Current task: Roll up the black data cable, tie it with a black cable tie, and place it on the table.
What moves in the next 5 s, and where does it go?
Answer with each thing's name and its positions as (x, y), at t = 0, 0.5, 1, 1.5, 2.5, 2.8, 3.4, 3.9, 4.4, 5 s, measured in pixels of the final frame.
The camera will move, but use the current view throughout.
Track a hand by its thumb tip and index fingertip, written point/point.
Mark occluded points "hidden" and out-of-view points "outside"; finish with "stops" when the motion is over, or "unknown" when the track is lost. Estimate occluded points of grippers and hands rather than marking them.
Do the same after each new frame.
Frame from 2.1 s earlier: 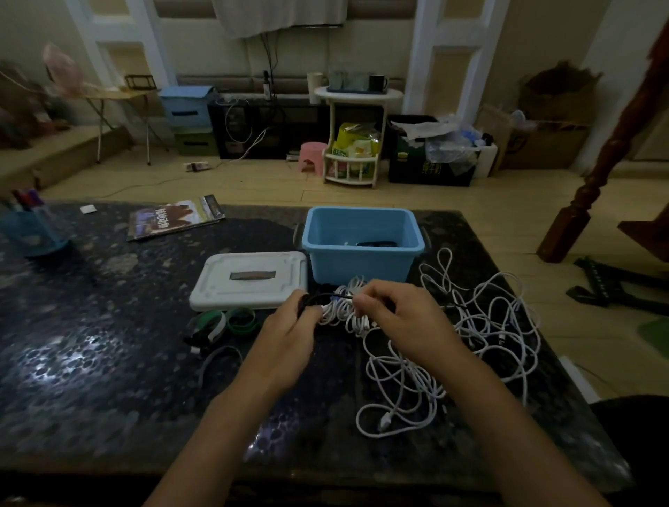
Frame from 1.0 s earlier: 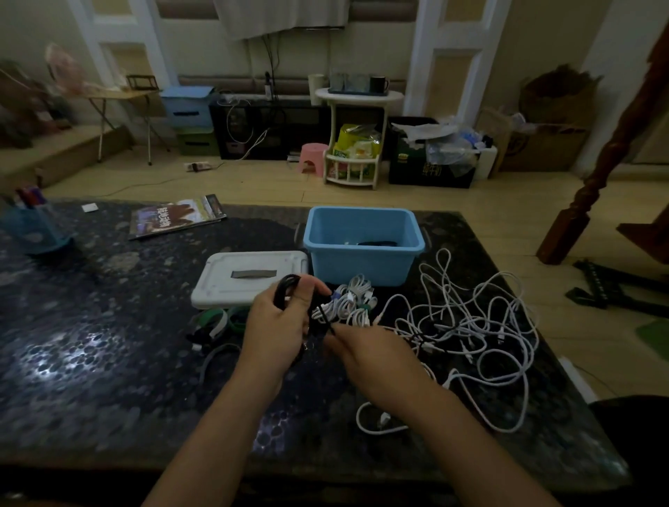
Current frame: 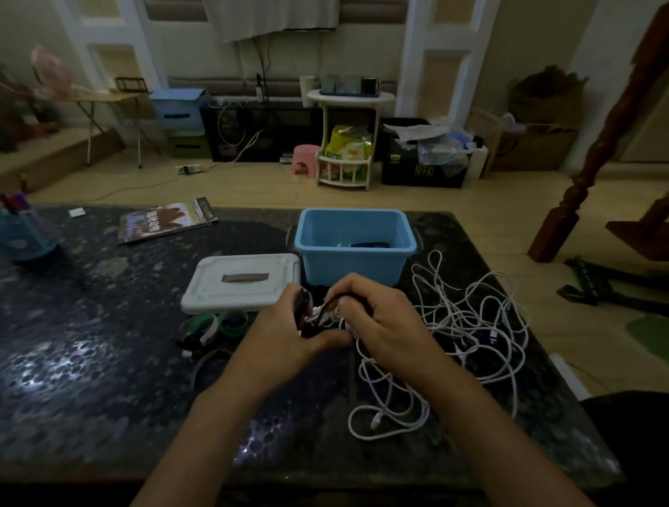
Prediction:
black data cable: (305, 309) (313, 330) (250, 318) (297, 333) (322, 335) (327, 340) (306, 346) (236, 383) (130, 356) (138, 355)
left hand: (353, 329)/(311, 318) (324, 280)/(353, 286) (233, 262)/(259, 282) (310, 301)/(318, 316) (339, 350)/(338, 324) (334, 343)/(332, 306) (297, 360)/(295, 342) (234, 404)/(230, 391) (144, 357)/(143, 371) (150, 354)/(146, 369)
right hand: (340, 299)/(326, 305) (342, 282)/(350, 311) (295, 358)/(289, 358) (311, 341)/(309, 328) (312, 315)/(330, 333) (324, 304)/(343, 339) (301, 323)/(307, 350) (227, 330)/(249, 390) (234, 329)/(237, 320) (233, 341)/(238, 338)

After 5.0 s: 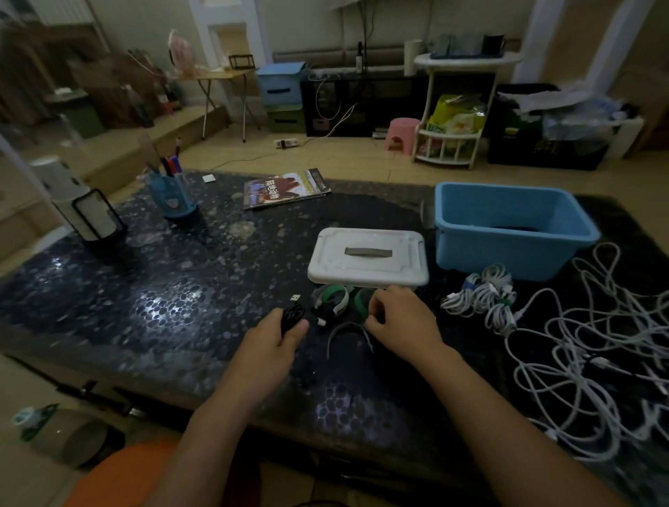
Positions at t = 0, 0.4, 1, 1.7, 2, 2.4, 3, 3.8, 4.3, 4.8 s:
black data cable: (292, 318) (300, 317) (306, 311) (470, 289) (497, 292) (506, 281) (506, 284) (554, 293) (534, 286) (573, 352)
dark gray cable tie: (348, 324) (348, 324) (349, 325) (516, 306) (557, 304) (546, 331) (531, 336) (536, 295) (537, 311) (573, 320)
green cable tie: (363, 302) hidden hidden hidden (439, 312) stops
left hand: (302, 318)/(299, 333) (308, 317)/(300, 333) (317, 309)/(313, 325) (488, 284)/(484, 306) (523, 281)/(530, 293) (527, 286)/(526, 294) (526, 282)/(525, 296) (557, 302)/(569, 331) (523, 266)/(524, 286) (569, 327)/(579, 343)
right hand: (368, 317)/(373, 315) (378, 314)/(381, 309) (364, 319)/(356, 318) (532, 315)/(509, 290) (585, 328)/(559, 295) (565, 345)/(562, 334) (545, 341)/(543, 348) (552, 296)/(568, 338) (541, 328)/(531, 343) (586, 318)/(555, 300)

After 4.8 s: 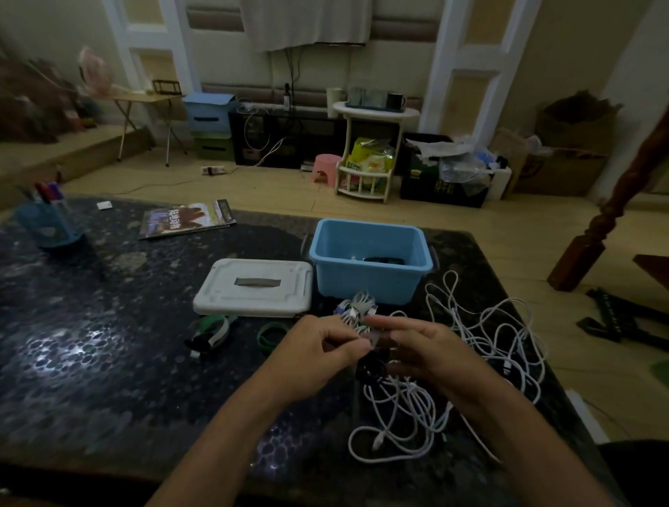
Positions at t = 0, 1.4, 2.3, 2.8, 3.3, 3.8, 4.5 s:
black data cable: (372, 364) (369, 351) (375, 361) (381, 358) (406, 388) (396, 365) (359, 336)
dark gray cable tie: (371, 338) (363, 337) (365, 334) (380, 336) (388, 344) (387, 329) (343, 297)
left hand: (368, 343)/(372, 356) (360, 326)/(357, 339) (364, 336)/(359, 331) (377, 350)/(377, 347) (397, 386)/(400, 388) (390, 358)/(377, 362) (349, 324)/(337, 331)
right hand: (387, 335)/(364, 322) (369, 331)/(367, 321) (368, 340)/(369, 328) (378, 329)/(370, 332) (385, 320)/(383, 321) (390, 302)/(389, 300) (356, 325)/(350, 334)

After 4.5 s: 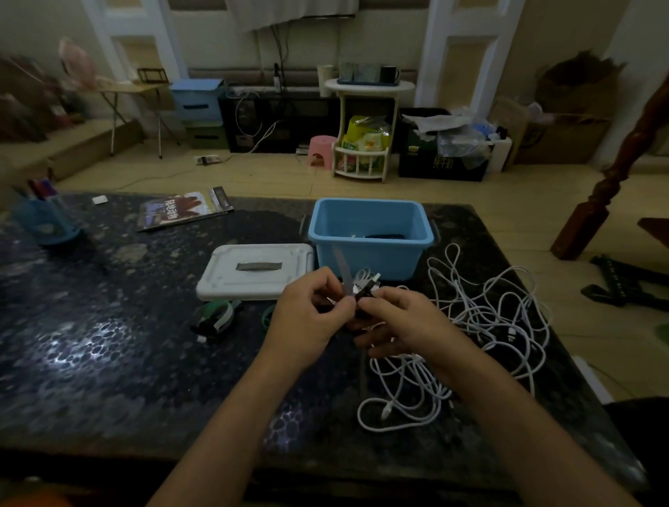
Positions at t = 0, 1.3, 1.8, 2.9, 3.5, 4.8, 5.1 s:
black data cable: (362, 309) (352, 308) (352, 312) (344, 312) (343, 310) (312, 304) (339, 280)
dark gray cable tie: (344, 272) (344, 278) (339, 286) (338, 295) (339, 297) (317, 292) (336, 284)
left hand: (351, 298)/(339, 306) (351, 303)/(345, 296) (351, 303)/(345, 295) (342, 309)/(338, 299) (337, 314)/(333, 300) (310, 282)/(309, 293) (333, 269)/(327, 277)
right hand: (358, 299)/(353, 309) (357, 288)/(355, 284) (353, 311)/(346, 297) (347, 311)/(352, 297) (345, 319)/(348, 303) (395, 301)/(393, 285) (422, 287)/(415, 277)

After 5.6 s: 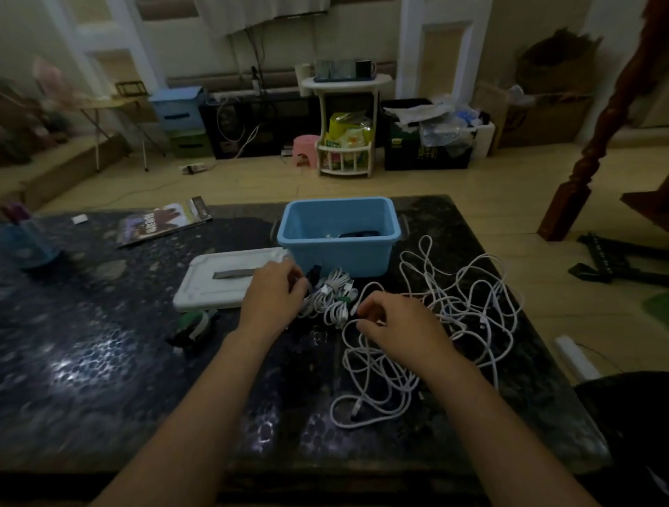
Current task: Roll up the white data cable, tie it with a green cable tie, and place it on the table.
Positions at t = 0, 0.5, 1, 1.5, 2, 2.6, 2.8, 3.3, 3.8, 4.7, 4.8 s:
black data cable: (310, 280) (289, 281) stops
white data cable: (439, 329) (418, 335) (405, 324) (391, 323) (395, 320) (410, 319) (333, 303) (309, 276) (317, 325) (323, 290) (321, 288)
left hand: (304, 278)/(300, 282) (296, 338)/(289, 315) (288, 296)/(303, 294) (227, 262)/(256, 290) (225, 273)/(259, 288) (278, 304)/(275, 338) (265, 301)/(275, 327) (265, 297)/(274, 321) (224, 275)/(244, 294) (271, 297)/(287, 320) (270, 296)/(283, 319)
right hand: (356, 319)/(358, 313) (301, 317)/(302, 300) (276, 285)/(270, 262) (255, 354)/(259, 332) (300, 318)/(307, 332) (287, 321)/(328, 328) (319, 304)/(336, 318) (298, 285)/(279, 312) (328, 325)/(328, 334) (322, 287)/(303, 286) (319, 285)/(300, 283)

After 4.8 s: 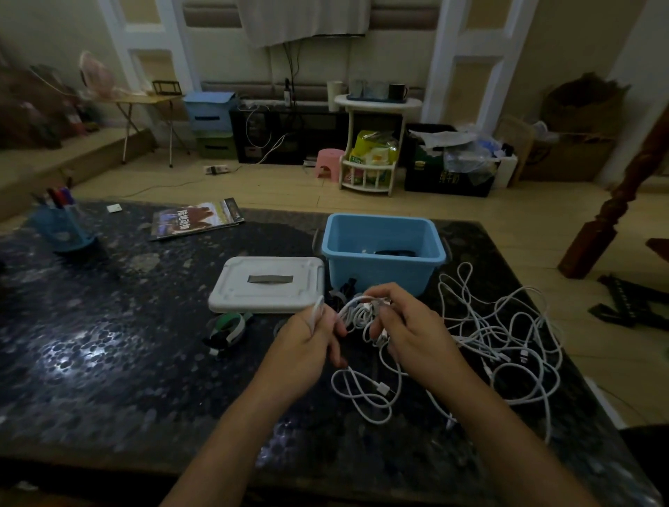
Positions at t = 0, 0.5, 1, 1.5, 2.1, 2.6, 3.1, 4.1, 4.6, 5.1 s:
white data cable: (364, 303) (342, 314) (316, 339) (330, 362) (353, 308) (326, 311) (320, 334) (350, 329) (351, 319) (341, 309)
left hand: (330, 308)/(342, 332) (335, 281)/(350, 299) (302, 273)/(318, 315) (305, 277)/(329, 319) (339, 288)/(337, 327) (342, 284)/(340, 326) (287, 268)/(316, 308) (347, 303)/(369, 325) (346, 298)/(364, 333) (340, 295)/(334, 338)
right hand: (380, 302)/(363, 298) (347, 318)/(338, 329) (309, 376)/(317, 388) (360, 348)/(372, 358) (367, 320)/(381, 340) (340, 341)/(334, 343) (342, 352)/(344, 359) (384, 304)/(389, 328) (368, 311)/(369, 316) (383, 300)/(394, 325)

